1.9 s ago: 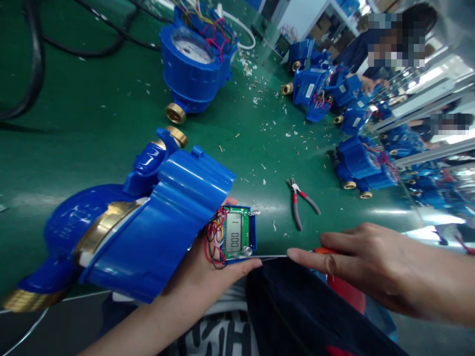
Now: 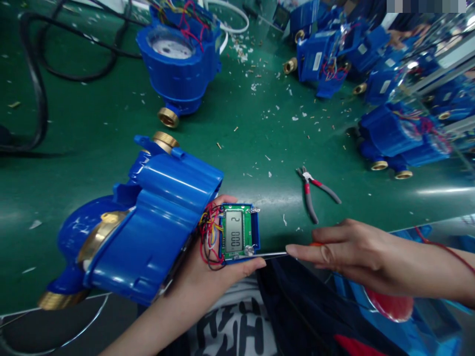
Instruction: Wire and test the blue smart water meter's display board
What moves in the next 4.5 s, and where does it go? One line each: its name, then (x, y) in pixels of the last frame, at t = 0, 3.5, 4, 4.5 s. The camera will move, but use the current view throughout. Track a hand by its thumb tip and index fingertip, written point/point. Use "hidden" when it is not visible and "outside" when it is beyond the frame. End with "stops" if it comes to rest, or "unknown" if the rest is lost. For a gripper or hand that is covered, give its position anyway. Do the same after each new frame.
left hand: (259, 252)/(233, 202) (264, 258)/(234, 203) stops
right hand: (321, 259)/(282, 250) (330, 259)/(282, 250) (315, 265)/(276, 257) (311, 263)/(274, 256)

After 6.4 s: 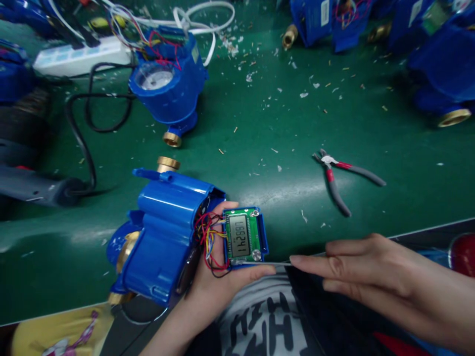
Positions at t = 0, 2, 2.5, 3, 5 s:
LCD display board in blue holder: (244, 236) (243, 236) (242, 233) (242, 231) (238, 219)
orange-handled screwdriver: (306, 262) (316, 256) (313, 255) (312, 258) (320, 261)
left hand: (275, 267)/(237, 206) (279, 263)/(235, 206) (279, 261)/(238, 201) (280, 258)/(239, 201) (272, 230)/(231, 195)
right hand: (335, 273)/(287, 262) (355, 265)/(299, 249) (353, 260)/(295, 254) (349, 267)/(297, 250) (378, 278)/(305, 254)

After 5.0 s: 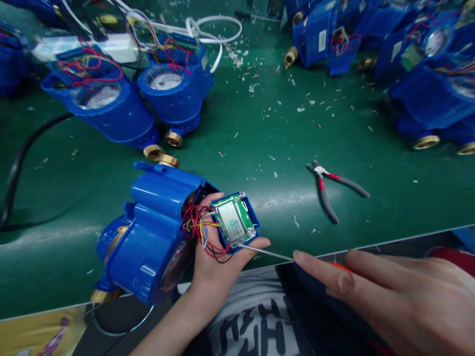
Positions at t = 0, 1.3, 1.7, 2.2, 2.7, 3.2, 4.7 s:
LCD display board in blue holder: (235, 221) (234, 214) (233, 213) (233, 214) (231, 211) (232, 210) (227, 210)
orange-handled screwdriver: (310, 263) (303, 270) (301, 268) (307, 267) (303, 272) (300, 274) (282, 193)
left hand: (267, 233)/(229, 197) (261, 223)/(225, 193) (254, 229)/(226, 201) (256, 226)/(219, 196) (252, 228)/(218, 196) (244, 229)/(213, 194) (252, 225)/(221, 195)
right hand: (361, 280)/(298, 256) (336, 291)/(294, 261) (328, 292)/(290, 261) (333, 292)/(295, 257) (308, 290)/(278, 266) (310, 284)/(273, 268) (247, 227)/(250, 232)

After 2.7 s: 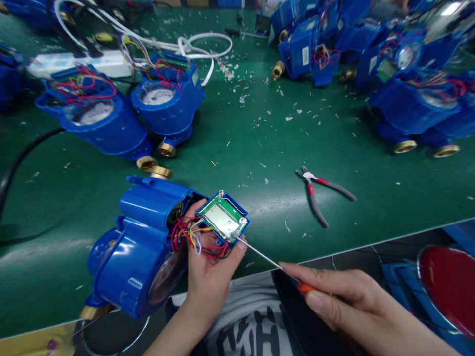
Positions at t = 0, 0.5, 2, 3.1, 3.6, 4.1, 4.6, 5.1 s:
LCD display board in blue holder: (223, 220) (223, 218) (219, 218) (223, 225) (226, 226) (227, 227) (229, 227) (231, 224)
orange-handled screwdriver: (291, 277) (289, 280) (269, 200) stops
left hand: (243, 236)/(210, 205) (236, 237)/(205, 203) (244, 232)/(213, 204) (251, 225)/(214, 200) (254, 227)/(212, 199) (252, 234)/(216, 208) (252, 236)/(212, 210) (253, 241)/(209, 198)
right hand: (296, 294)/(270, 272) (299, 289)/(266, 274) (239, 234)/(242, 240) (242, 235)/(247, 247) (247, 232)/(248, 247) (246, 231)/(250, 249) (262, 223)/(265, 244) (263, 155)/(263, 164)

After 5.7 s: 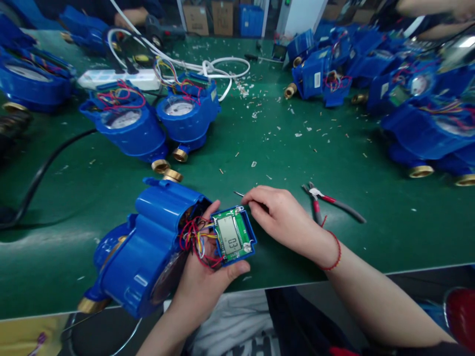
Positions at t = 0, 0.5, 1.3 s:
right hand: (252, 202)/(241, 206) (247, 205)/(239, 210) (280, 224)/(283, 207)

